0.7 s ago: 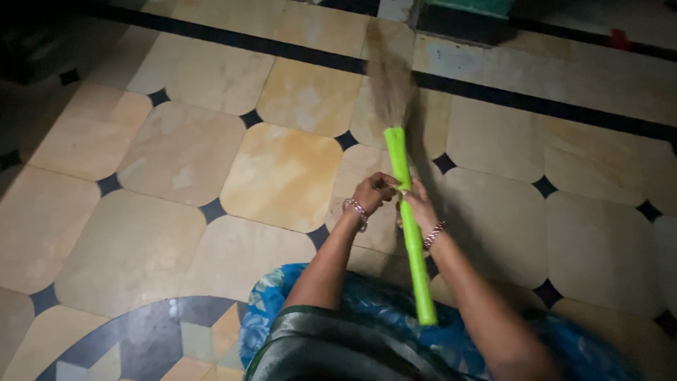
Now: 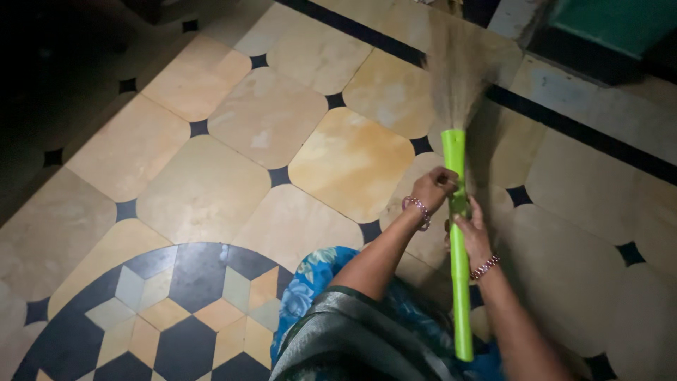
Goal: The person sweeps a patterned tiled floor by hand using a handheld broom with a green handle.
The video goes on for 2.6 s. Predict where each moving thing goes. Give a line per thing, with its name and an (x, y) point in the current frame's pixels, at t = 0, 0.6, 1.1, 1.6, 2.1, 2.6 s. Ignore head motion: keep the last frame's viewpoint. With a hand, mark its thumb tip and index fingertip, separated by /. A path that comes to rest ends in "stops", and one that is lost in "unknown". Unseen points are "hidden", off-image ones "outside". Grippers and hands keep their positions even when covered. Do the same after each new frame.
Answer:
grass broom with green handle: (455, 169) (416, 173) (359, 187) (412, 140) (330, 232) (420, 130)
left hand: (452, 184)/(453, 177) (438, 159)/(439, 150) (415, 138)/(410, 128) (418, 135)/(412, 125) (419, 138)/(415, 128) (414, 141)/(413, 131)
right hand: (455, 218)/(466, 198) (439, 223)/(446, 194) (410, 229)/(404, 211) (436, 199)/(434, 185) (400, 237)/(396, 224) (438, 186)/(451, 178)

